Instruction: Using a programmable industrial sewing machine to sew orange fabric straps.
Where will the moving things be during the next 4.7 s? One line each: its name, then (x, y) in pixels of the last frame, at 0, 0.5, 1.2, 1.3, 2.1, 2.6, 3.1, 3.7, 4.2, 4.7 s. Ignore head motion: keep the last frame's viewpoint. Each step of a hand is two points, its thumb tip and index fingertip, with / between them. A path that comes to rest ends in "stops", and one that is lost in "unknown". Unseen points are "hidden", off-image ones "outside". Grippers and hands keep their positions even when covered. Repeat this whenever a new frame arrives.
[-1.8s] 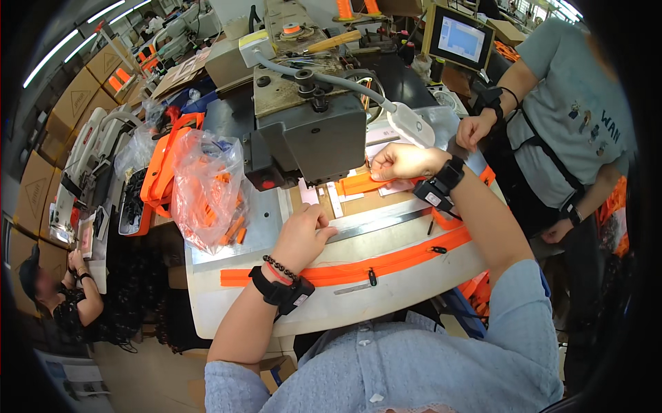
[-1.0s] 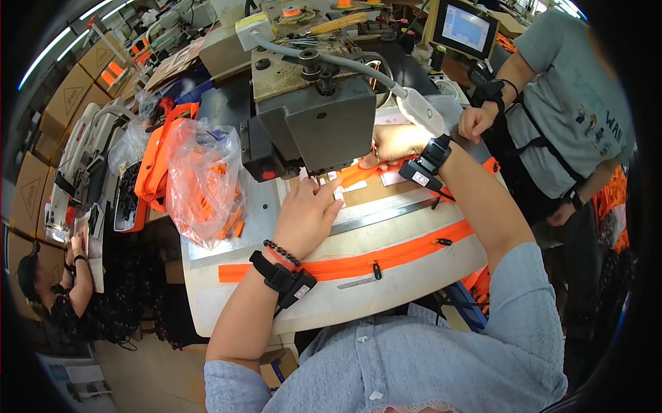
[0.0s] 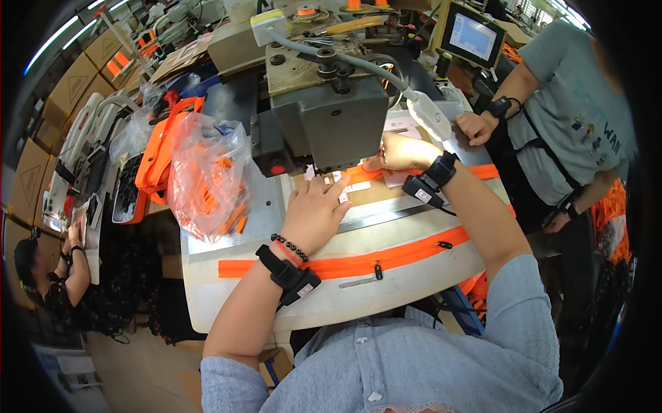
long orange zipper strap: (482, 172) (450, 158) (449, 169) (437, 171) (447, 170) (473, 160) (480, 159) (474, 157) (481, 157) (481, 157)
small orange fabric tab: hidden hidden hidden hidden hidden hidden hidden hidden (202, 174) (330, 243)
left hand: (343, 205)/(343, 179) (340, 207)/(339, 181) (340, 206)/(339, 180) (341, 206)/(340, 180) (341, 210)/(341, 183) (337, 210)/(338, 184) (339, 212)/(339, 183) (192, 199)/(194, 191) (204, 187)/(201, 182) (305, 232)/(306, 228)
right hand: (365, 172)/(373, 168) (502, 156)/(504, 152) (484, 168)/(472, 144) (453, 193)/(453, 157) (368, 212)/(359, 181) (367, 200)/(363, 171) (363, 211)/(357, 183) (377, 215)/(364, 181) (391, 272)/(365, 242) (357, 254)/(345, 233)

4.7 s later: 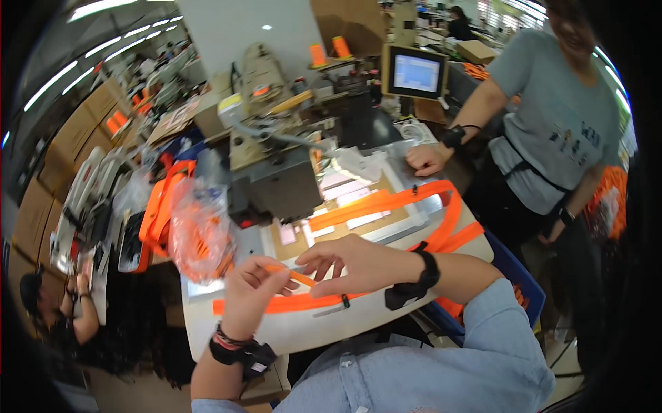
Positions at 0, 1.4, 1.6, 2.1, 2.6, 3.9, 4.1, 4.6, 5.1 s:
small orange fabric tab: (297, 277) (323, 250) (323, 250) (326, 254) (321, 252) (322, 253) (322, 253) (323, 250) (330, 254)
left hand: (277, 268)/(279, 266) (318, 258)/(321, 253) (317, 259)/(316, 251) (319, 260)/(317, 253) (316, 257)/(313, 255) (321, 258)/(320, 253) (320, 259)/(320, 255) (313, 251)/(320, 252) (322, 256)/(328, 255)
right hand: (317, 283)/(309, 268) (326, 257)/(328, 250) (324, 258)/(323, 252) (329, 258)/(328, 252) (329, 250)/(329, 244) (331, 252)/(329, 247) (331, 259)/(328, 251) (344, 258)/(330, 251) (347, 259)/(337, 254)

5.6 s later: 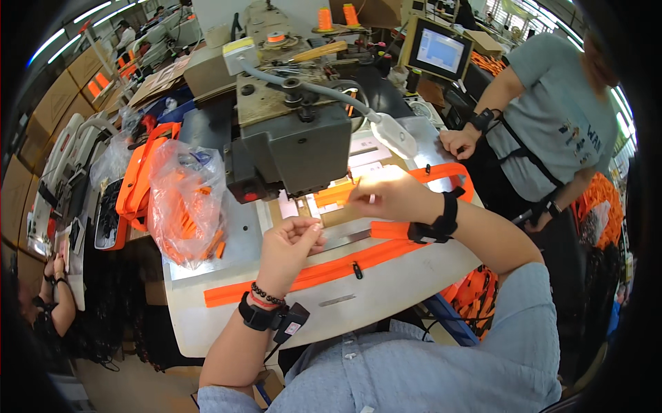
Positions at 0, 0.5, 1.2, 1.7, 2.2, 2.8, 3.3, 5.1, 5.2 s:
small orange fabric tab: (353, 189) (356, 181) (353, 186) (350, 188) (326, 205) stops
left hand: (318, 228)/(320, 225) (394, 260)/(390, 240) (434, 241)/(435, 241) (314, 234)/(309, 208) (323, 233)/(319, 210) (322, 232)/(320, 206) (322, 234)/(320, 208) stops
right hand: (359, 205)/(357, 201) (364, 182)/(365, 190) (375, 194)/(373, 186) (355, 199)/(353, 191) (340, 209)/(333, 196) (348, 206)/(347, 201) (344, 205)/(338, 200) (331, 201)/(330, 196) (332, 200)/(331, 197)

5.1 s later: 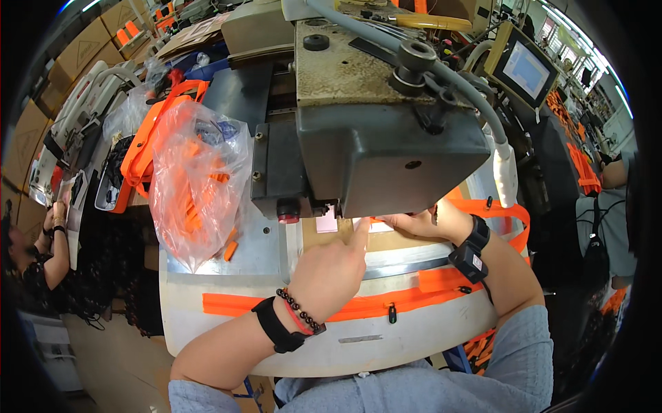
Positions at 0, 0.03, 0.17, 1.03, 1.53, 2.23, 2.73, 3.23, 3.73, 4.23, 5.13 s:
long orange zipper strap: (514, 211) (514, 211) (515, 211) (520, 209) (523, 208) (524, 211) (523, 210) (525, 213) (527, 215) stops
small orange fabric tab: (372, 220) (372, 220) (372, 220) (368, 221) (367, 221) (367, 220) (365, 221) (364, 218) (365, 216) stops
left hand: (360, 257)/(360, 221) (359, 258)/(360, 222) (359, 259)/(359, 223) (356, 257)/(358, 221) (355, 257)/(354, 220) (349, 251)/(349, 211) (352, 252)/(357, 211) (353, 250)/(353, 214) (353, 248)/(354, 214) (354, 238)/(344, 199) (351, 245)/(346, 204)
right hand: (378, 216)/(377, 210) (378, 216)/(378, 211) (380, 217)/(381, 214) (379, 223)/(371, 210) (381, 220)/(382, 220) (380, 222)/(368, 216) (382, 223)/(372, 218) (387, 223)/(375, 214) stops

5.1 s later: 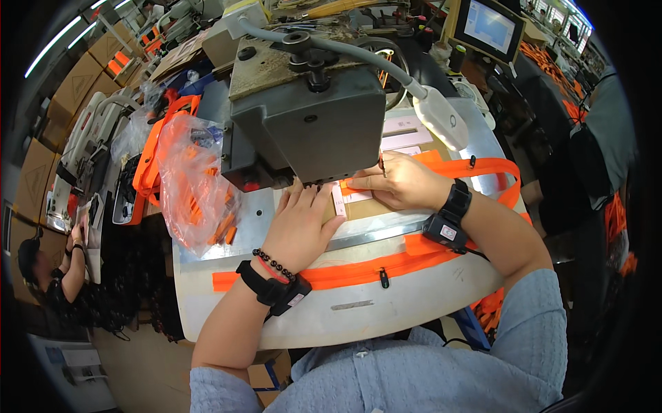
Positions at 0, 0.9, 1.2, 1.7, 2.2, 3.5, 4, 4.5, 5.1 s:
small orange fabric tab: (345, 187) (344, 186) (344, 186) (346, 188) (345, 186) (346, 184) (352, 179) (390, 144) (390, 146)
left hand: (339, 219)/(329, 182) (335, 216)/(328, 182) (335, 216)/(327, 186) (336, 219)/(328, 186) (337, 216)/(328, 184) (337, 221)/(337, 200) (340, 216)/(338, 204) (349, 238)/(342, 233) (359, 271)/(351, 259)
right hand: (371, 192)/(355, 185) (371, 190)/(354, 185) (369, 191)/(353, 186) (371, 194)/(353, 187) (369, 193)/(352, 184) (372, 194)/(358, 182) (373, 185)/(372, 177) (404, 146)/(405, 128) (398, 265)/(397, 248)

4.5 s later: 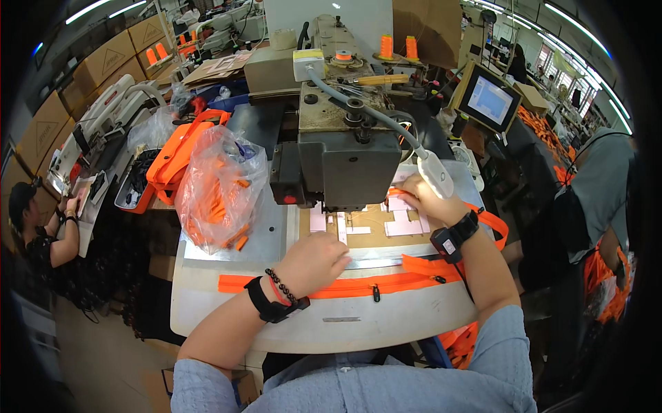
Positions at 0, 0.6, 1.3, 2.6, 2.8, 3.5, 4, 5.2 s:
long orange zipper strap: (492, 221) (479, 213) stops
long orange zipper strap: (370, 285) (374, 288) (398, 252) (456, 222) (455, 223) (449, 216) (453, 215) (458, 230)
left hand: (347, 264)/(341, 259) (350, 294)/(345, 283) (351, 279)/(359, 261) (350, 263)/(350, 253) (361, 268)/(357, 246) (360, 265)/(351, 227) (355, 264)/(350, 226) (339, 260)/(345, 225)
right hand: (403, 196)/(406, 181) (386, 291)/(386, 277) (380, 262)/(375, 239) (394, 215)/(397, 214) (391, 215)/(393, 214) (381, 230)/(372, 221) (378, 235)/(363, 222) (485, 293)/(483, 274)

